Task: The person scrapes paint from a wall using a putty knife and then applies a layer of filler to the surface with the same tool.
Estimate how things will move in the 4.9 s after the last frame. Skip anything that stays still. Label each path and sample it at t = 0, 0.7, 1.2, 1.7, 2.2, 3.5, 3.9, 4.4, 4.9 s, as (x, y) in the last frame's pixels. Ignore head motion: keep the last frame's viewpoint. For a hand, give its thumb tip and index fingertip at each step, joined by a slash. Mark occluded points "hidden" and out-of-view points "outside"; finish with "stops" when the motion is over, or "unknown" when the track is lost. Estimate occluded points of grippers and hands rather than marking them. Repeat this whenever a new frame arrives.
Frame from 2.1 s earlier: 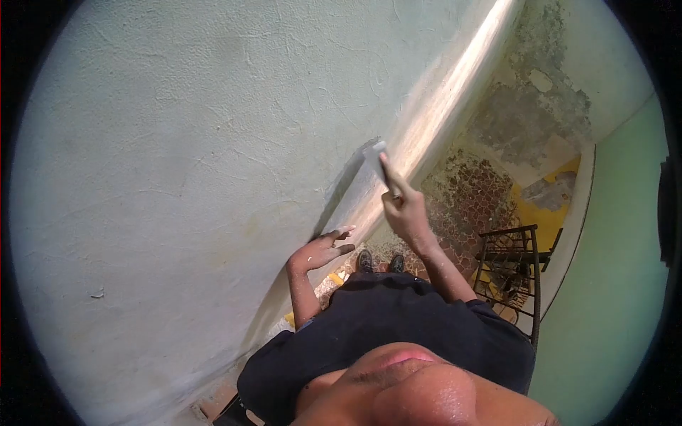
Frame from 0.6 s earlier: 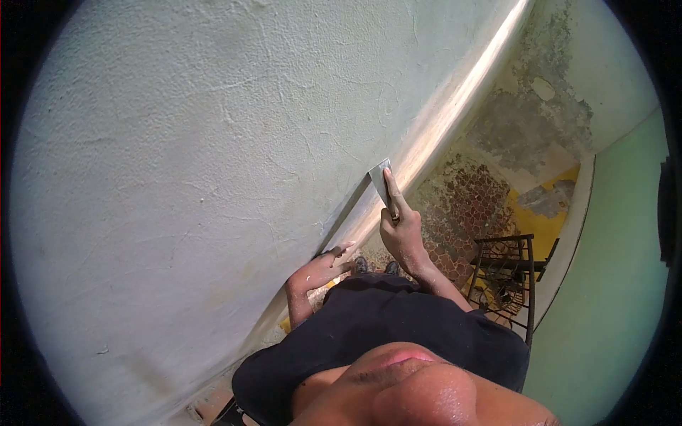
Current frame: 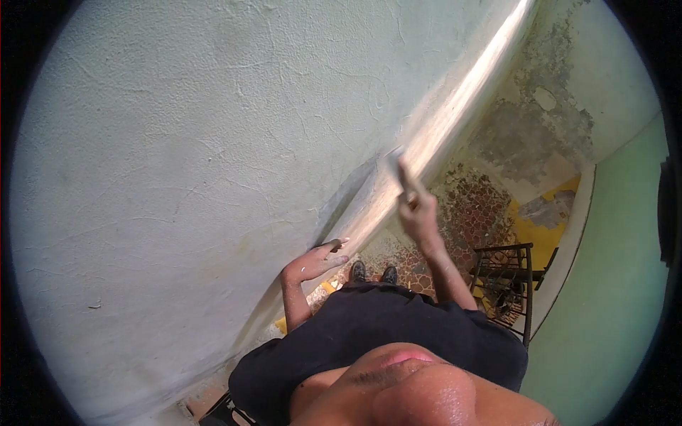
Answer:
metal putty knife with yellow handle: (403, 178) (424, 159) (386, 192) (378, 188) (412, 152) (388, 180) (455, 174) (397, 201) (380, 183)
right hand: (407, 186)/(408, 152) (419, 178)/(429, 143) (397, 201)/(388, 173) (390, 199)/(379, 169) (404, 165)/(418, 136) (394, 190)/(393, 152) (438, 188)/(458, 154) (395, 225)/(396, 186) (381, 203)/(375, 164)

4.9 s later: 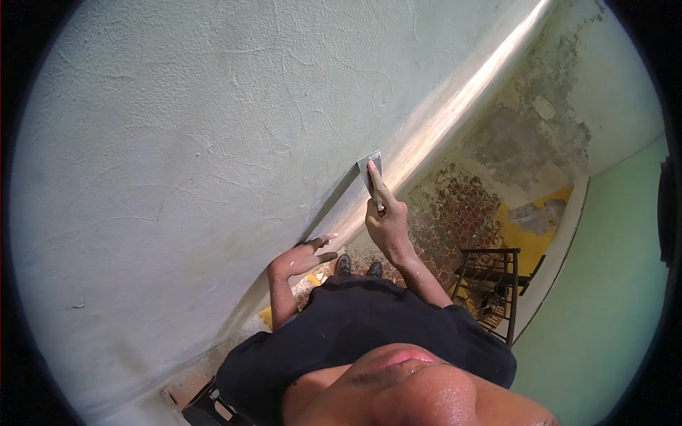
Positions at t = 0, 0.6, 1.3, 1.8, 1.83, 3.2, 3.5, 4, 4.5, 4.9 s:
metal putty knife with yellow handle: (374, 182) (421, 157) (347, 252) (348, 294) (346, 299) (349, 297) (343, 260) (340, 217) (335, 213) (331, 214)
left hand: (338, 255)/(333, 234) (338, 251)/(331, 234) (338, 249)/(332, 242) (331, 292)/(334, 291) (329, 297)/(332, 296) (330, 316)/(319, 302) (326, 246)/(325, 237) (328, 201)/(336, 212) (320, 202)/(330, 208) (319, 199)/(327, 214)
right hand: (374, 202)/(370, 162) (415, 166)/(427, 135) (355, 271)/(342, 240) (354, 307)/(349, 285) (354, 312)/(348, 292) (351, 316)/(352, 285) (343, 283)/(346, 241) (352, 234)/(337, 201) (349, 229)/(331, 197) (342, 231)/(328, 196)

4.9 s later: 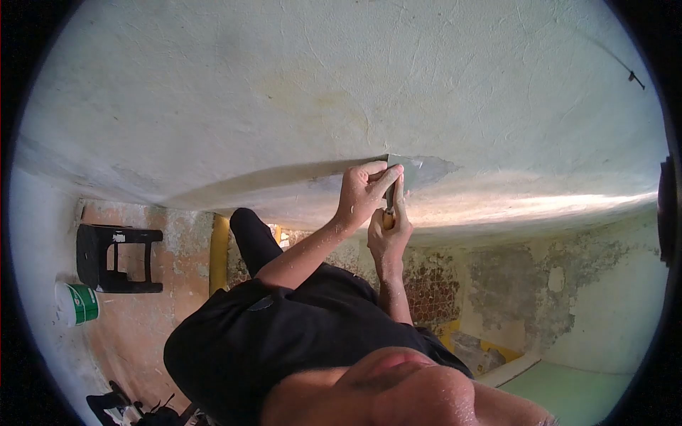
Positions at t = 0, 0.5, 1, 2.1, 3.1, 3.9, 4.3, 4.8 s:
metal putty knife with yellow handle: (391, 190) (392, 190) (386, 194) (387, 192) (386, 201) (439, 188) (411, 216) (393, 193)
left hand: (397, 169)/(389, 186) (398, 171)/(395, 185) (389, 175)/(389, 188) (392, 173)/(393, 183) (388, 180)/(387, 189) (438, 182)/(439, 174) (380, 221)/(385, 214) (309, 237)/(314, 230)
right hand: (382, 212)/(402, 175) (376, 206)/(403, 174) (375, 212)/(397, 177) (371, 207)/(399, 173) (367, 214)/(396, 182) (407, 189)/(451, 170) (398, 228)/(423, 198) (380, 213)/(401, 175)

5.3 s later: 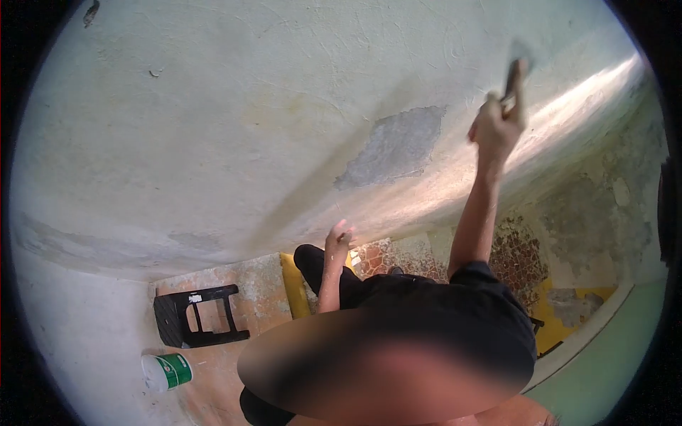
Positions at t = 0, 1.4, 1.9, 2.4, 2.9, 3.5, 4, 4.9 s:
metal putty knife with yellow handle: (510, 85) (382, 146) (381, 152) (380, 153) (382, 160) (378, 156) (377, 150) (412, 104)
left hand: (352, 232)/(347, 222) (351, 171)/(330, 174) (344, 180)/(323, 177) (325, 213)/(292, 206) (337, 206)/(297, 188) (373, 133)/(283, 129) (375, 127)/(285, 131) (361, 129)/(298, 130)
right hand: (485, 103)/(510, 68) (383, 166)/(380, 124) (383, 175)/(379, 134) (379, 175)/(379, 134) (382, 181)/(380, 139) (376, 181)/(377, 136) (375, 176)/(375, 133) (406, 123)/(410, 78)

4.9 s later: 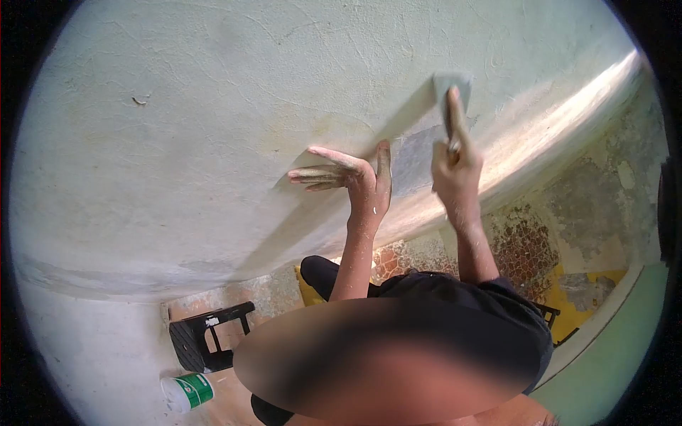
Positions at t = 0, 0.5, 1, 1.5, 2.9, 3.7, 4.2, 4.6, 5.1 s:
metal putty knife with yellow handle: (453, 120) (413, 174) (412, 172) (430, 177) (408, 172) (411, 171) (412, 176) (402, 183) (401, 180)
left hand: (392, 147)/(318, 151) (404, 152)/(334, 154) (404, 147)/(339, 148) (399, 174)/(313, 163) (405, 149)/(313, 151) (406, 147)/(322, 146) (405, 150)/(329, 147) (392, 159)/(327, 151) (387, 168)/(329, 157)
right hand: (444, 141)/(452, 91) (409, 198)/(411, 152) (409, 192)/(411, 144) (423, 197)/(434, 151) (394, 191)/(412, 143) (401, 188)/(414, 142) (402, 190)/(413, 146) (395, 198)/(401, 153) (396, 190)/(402, 149)

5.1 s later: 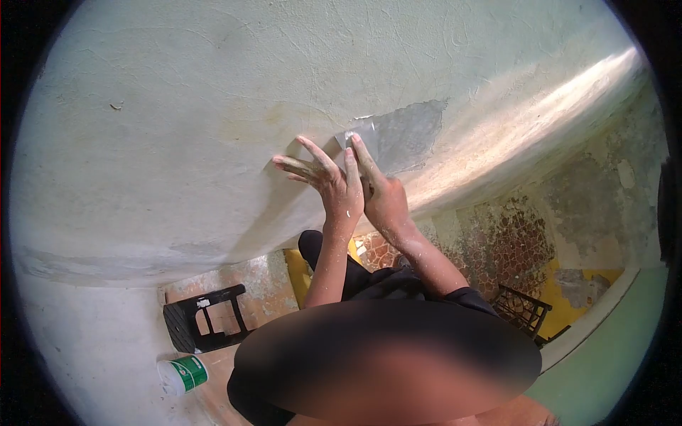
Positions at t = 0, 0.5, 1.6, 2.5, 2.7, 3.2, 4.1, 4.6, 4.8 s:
metal putty knife with yellow handle: (363, 164) (398, 187) (403, 144) (397, 159) (400, 159) (390, 173) (404, 160) (412, 130) (434, 103)
left hand: (350, 152)/(293, 142) (366, 197)/(323, 167) (403, 110)/(408, 118) (390, 124)/(400, 134) (400, 124)/(408, 133) (385, 142)/(393, 140) (399, 128)/(406, 128) (408, 97)/(415, 98) (431, 68)/(437, 75)
right hand: (360, 174)/(361, 133) (398, 204)/(399, 165) (409, 152)/(404, 175) (402, 170)/(398, 199) (410, 166)/(401, 192) (398, 179)/(394, 207) (410, 167)/(406, 195) (417, 141)/(406, 168) (436, 118)/(421, 144)

